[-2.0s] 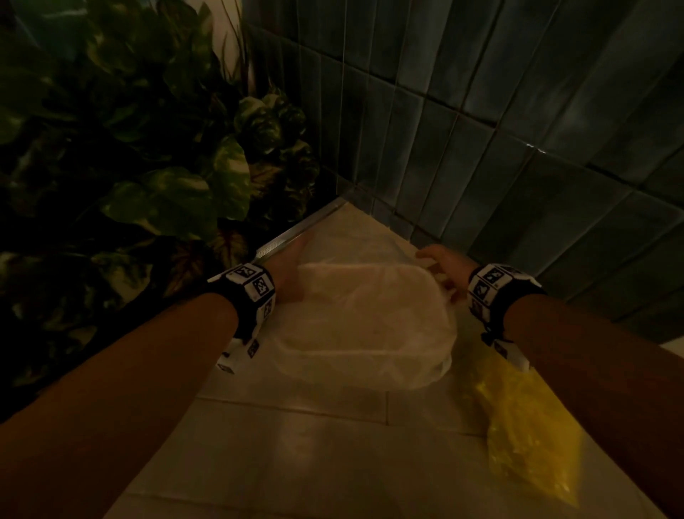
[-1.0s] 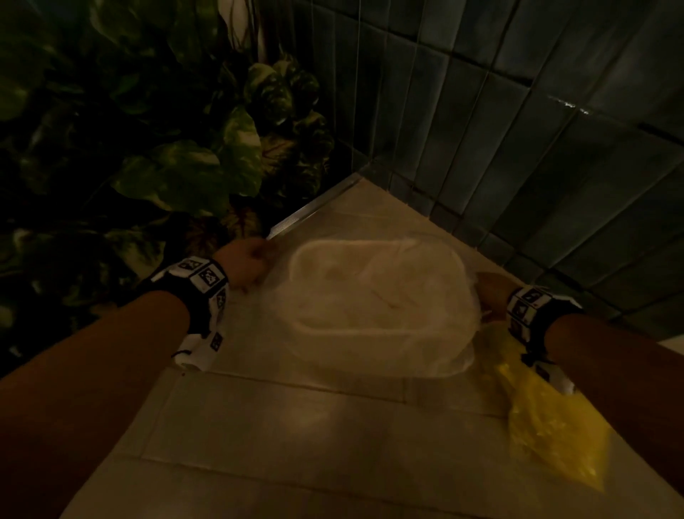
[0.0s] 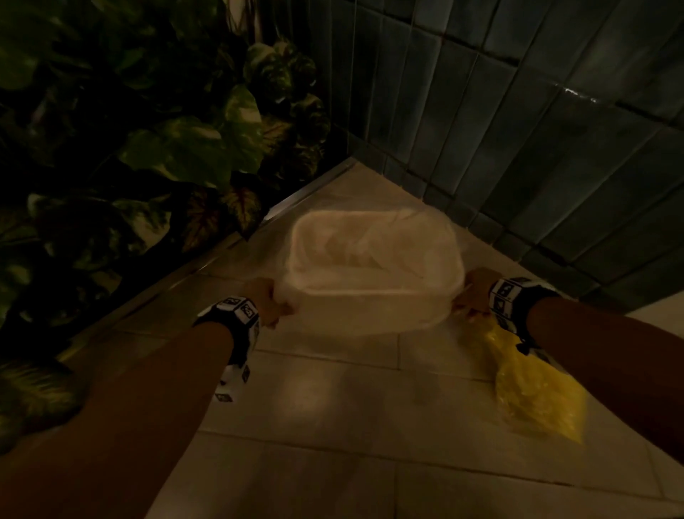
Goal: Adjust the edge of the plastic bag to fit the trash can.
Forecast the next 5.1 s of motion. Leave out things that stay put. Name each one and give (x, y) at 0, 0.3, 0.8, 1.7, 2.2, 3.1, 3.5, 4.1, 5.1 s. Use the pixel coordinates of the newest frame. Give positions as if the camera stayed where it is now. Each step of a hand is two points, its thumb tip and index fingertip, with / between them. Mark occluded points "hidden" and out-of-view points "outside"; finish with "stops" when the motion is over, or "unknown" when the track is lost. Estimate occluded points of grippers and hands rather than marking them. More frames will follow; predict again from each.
clear plastic bag: (370, 268) (374, 271) (374, 271) (365, 275) (358, 279) hidden hidden (362, 272) (371, 277)
left hand: (295, 310)/(285, 301) (302, 308)/(290, 297) (272, 222)/(271, 211) (342, 230)/(350, 228) (302, 228)/(327, 211) unknown
right hand: (455, 303)/(455, 299) (435, 301)/(437, 296) (471, 198)/(472, 200) (378, 268)/(389, 256) (338, 280)/(349, 279) unknown

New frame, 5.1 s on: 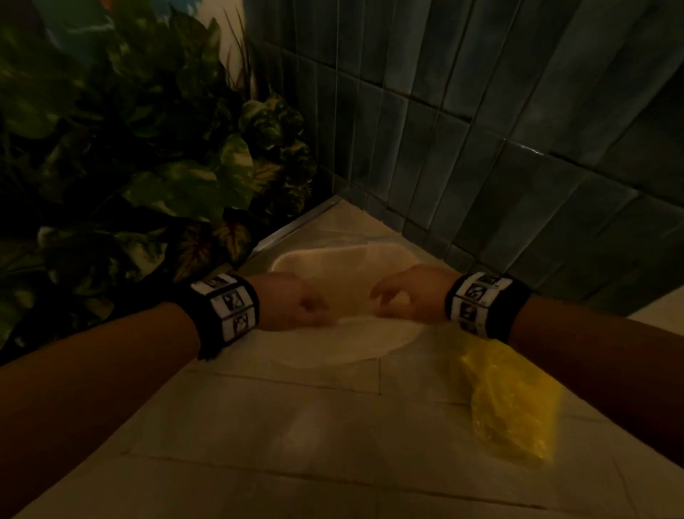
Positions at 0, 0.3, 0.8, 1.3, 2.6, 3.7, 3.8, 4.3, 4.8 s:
left hand: (335, 319)/(324, 313) (329, 254)/(333, 221) (311, 268)/(300, 266) (297, 278)/(279, 250) (251, 345)/(247, 340) (293, 263)/(286, 292) (303, 293)/(284, 295) (299, 263)/(261, 242) (293, 264)/(301, 245)
right hand: (376, 311)/(373, 300) (378, 255)/(370, 231) (388, 256)/(392, 261) (385, 274)/(407, 272) (427, 321)/(422, 327) (396, 265)/(405, 280) (393, 280)/(400, 281) (396, 253)/(421, 244) (386, 260)/(391, 249)

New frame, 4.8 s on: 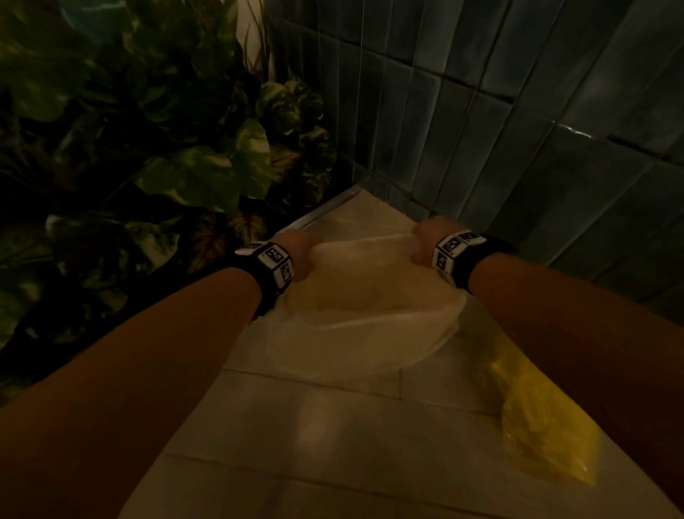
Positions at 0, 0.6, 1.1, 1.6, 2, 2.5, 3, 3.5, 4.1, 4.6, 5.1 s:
clear plastic bag: (369, 305) (376, 306) (380, 301) (379, 301) (382, 296) (380, 297) (379, 294) (370, 294) (380, 300) (378, 302) (377, 305)
left hand: (312, 259)/(320, 238) (348, 257)/(351, 230) (334, 256)/(330, 227) (356, 346)/(329, 308) (348, 347)/(330, 310) (354, 328)/(356, 333) (352, 329)/(356, 332) (325, 339)/(324, 328) (350, 316)/(347, 287) (309, 253)/(305, 248) (308, 249)/(278, 265)
right hand: (412, 256)/(418, 244) (387, 251)/(387, 233) (414, 246)/(424, 225) (394, 345)/(436, 321) (385, 287)/(410, 301) (369, 300)/(394, 293) (377, 287)/(389, 277) (363, 333)/(384, 312) (391, 273)/(418, 282) (430, 250)/(434, 240) (429, 260)/(457, 271)

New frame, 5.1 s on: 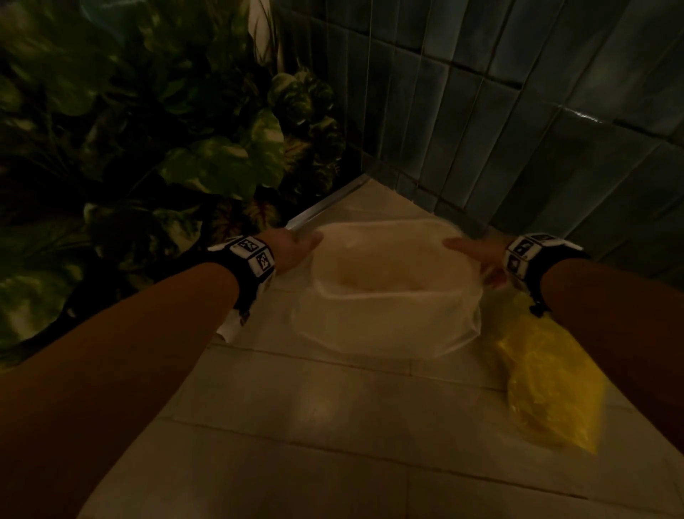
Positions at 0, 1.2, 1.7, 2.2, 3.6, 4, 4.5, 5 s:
clear plastic bag: (389, 286) hidden (389, 278) (383, 283) (382, 275) (385, 276) (382, 233) (379, 185)
white rectangular trash can: (390, 282) (390, 282) (390, 282) (390, 282) (390, 282) (385, 277) (382, 234) (379, 186)

